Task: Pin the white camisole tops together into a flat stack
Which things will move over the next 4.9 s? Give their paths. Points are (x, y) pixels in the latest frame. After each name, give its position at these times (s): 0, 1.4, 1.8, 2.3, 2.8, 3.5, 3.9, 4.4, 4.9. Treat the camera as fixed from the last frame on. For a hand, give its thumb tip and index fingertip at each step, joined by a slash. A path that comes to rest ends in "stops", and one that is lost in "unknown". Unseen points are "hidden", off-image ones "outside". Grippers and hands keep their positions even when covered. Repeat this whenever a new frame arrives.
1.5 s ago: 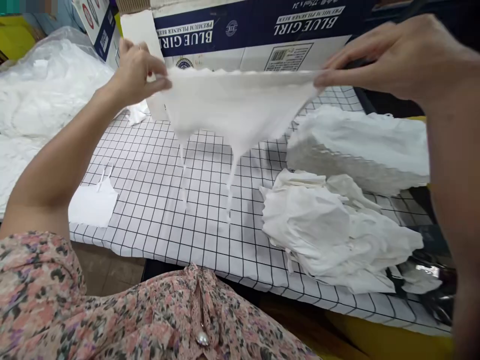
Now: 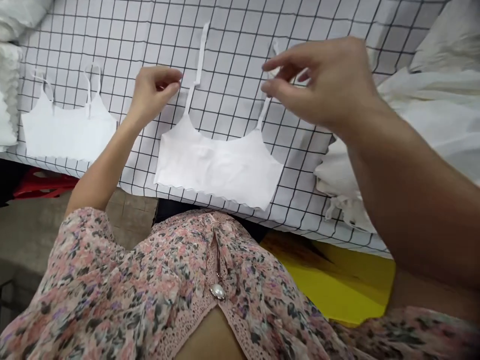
left hand: (177, 94)/(182, 89) (188, 108)/(183, 107) (197, 101)/(213, 120) (183, 131)/(193, 124) (201, 143)/(206, 143) (210, 151)/(213, 155) (207, 129)/(198, 139) (210, 131)/(204, 131) (202, 155)/(198, 152)
right hand: (260, 92)/(251, 87) (255, 42)/(257, 49) (201, 118)/(198, 122) (225, 98)/(211, 100) (221, 118)/(215, 128) (201, 144)/(190, 150) (194, 131)/(195, 133) (209, 128)/(208, 131) (211, 139)/(211, 142)

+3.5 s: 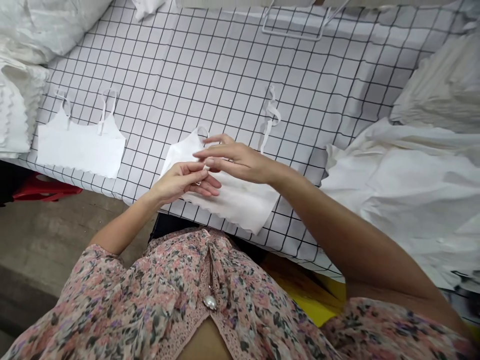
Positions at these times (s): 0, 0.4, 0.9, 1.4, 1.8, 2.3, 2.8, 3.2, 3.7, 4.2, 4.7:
white camisole top: (221, 198) (218, 184) (222, 181) (221, 189) (218, 190) (218, 191) (217, 191) (220, 191) (221, 181) (213, 180) (220, 181)
left hand: (214, 171)/(217, 174) (213, 151)/(203, 158) (215, 152)/(209, 151) (205, 171)/(202, 168) (209, 170)/(204, 172) (209, 170)/(204, 174) (212, 170)/(205, 174) (210, 170)/(204, 174) (195, 163)/(190, 165) (185, 192)/(183, 160) (255, 131)/(256, 126)
right hand: (205, 164)/(195, 168) (200, 152)/(200, 153) (214, 148)/(213, 151) (215, 159)/(215, 161) (208, 166)/(209, 168) (206, 168)/(211, 171) (206, 170)/(212, 172) (205, 168)/(219, 172) (208, 115)/(207, 115) (218, 197)/(231, 163) (267, 94)/(280, 93)

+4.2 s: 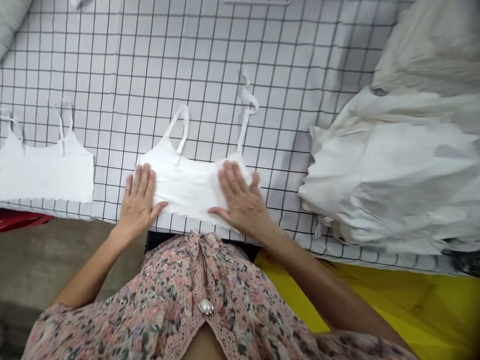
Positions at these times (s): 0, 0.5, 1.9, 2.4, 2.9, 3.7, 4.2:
left hand: (171, 203)/(161, 172) (231, 127)/(232, 121) (250, 137)/(237, 140) (249, 137)/(240, 140) (245, 132)/(244, 133) (239, 185)/(240, 181) (235, 191)/(234, 185)
right hand: (205, 203)/(212, 165) (237, 84)/(250, 81) (236, 136)/(244, 126) (258, 138)/(256, 129) (353, 99)/(375, 96) (241, 170)/(217, 157) (233, 186)/(231, 185)

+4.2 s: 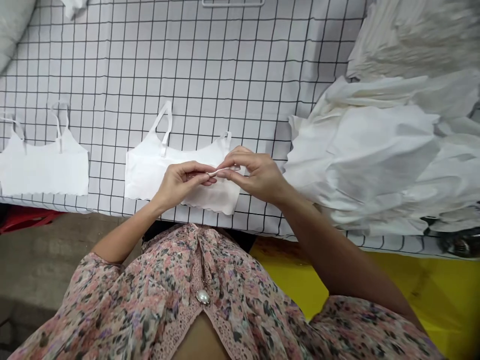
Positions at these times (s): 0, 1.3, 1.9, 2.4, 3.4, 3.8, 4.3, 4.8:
left hand: (215, 179)/(216, 174) (208, 170)/(203, 173) (210, 171)/(208, 175) stops
right hand: (214, 174)/(213, 174) (211, 165)/(214, 169) (211, 167)/(214, 171) (210, 170)/(213, 173) (213, 171)/(214, 172) (217, 177)/(217, 180) stops

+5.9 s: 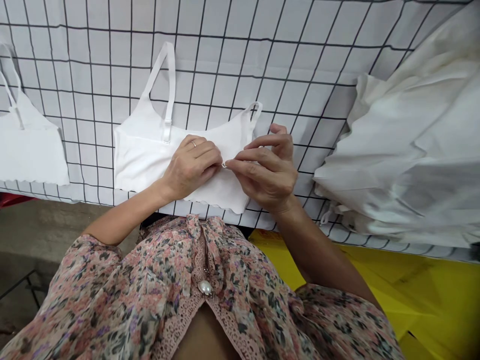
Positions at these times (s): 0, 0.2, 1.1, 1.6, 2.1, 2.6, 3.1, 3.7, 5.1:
white camisole top: (182, 167) (182, 167) (185, 166) (192, 170) (197, 167) (199, 170) (200, 170) (198, 169) (196, 171)
left hand: (213, 156)/(214, 167) (214, 156)/(216, 167) (210, 165)/(219, 170) (225, 169)/(221, 168) (228, 166)/(226, 165) (231, 176)/(228, 167) (232, 179)/(230, 172) (234, 179)/(230, 173) (234, 182)/(231, 182)
right hand: (228, 166)/(222, 167) (229, 166)/(222, 169) (235, 169)/(225, 173) (230, 171)/(228, 163) (238, 165)/(232, 168) (235, 180)/(233, 186) (227, 183)/(238, 186) (225, 182)/(238, 185) (227, 189)/(244, 190)

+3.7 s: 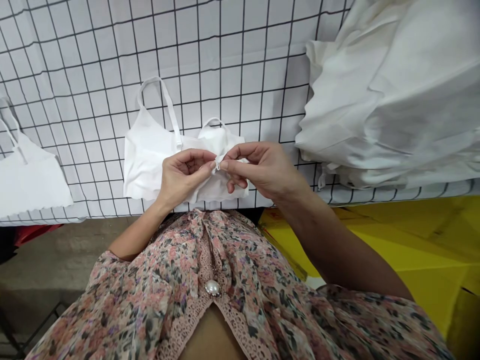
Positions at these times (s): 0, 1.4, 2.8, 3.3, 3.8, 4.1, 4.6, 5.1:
left hand: (219, 166)/(215, 162) (221, 169)/(218, 170) (220, 169)/(216, 171) (219, 170)/(216, 171) (220, 171)/(216, 173) (219, 171)/(216, 172) (221, 169)/(219, 162) (220, 169)/(219, 162)
right hand: (209, 170)/(225, 171) (212, 176)/(231, 174) (214, 177)/(230, 176) (219, 171)/(231, 176) (216, 177)/(231, 176) (214, 175)/(229, 174) (220, 165)/(232, 167) (227, 165)/(216, 164)

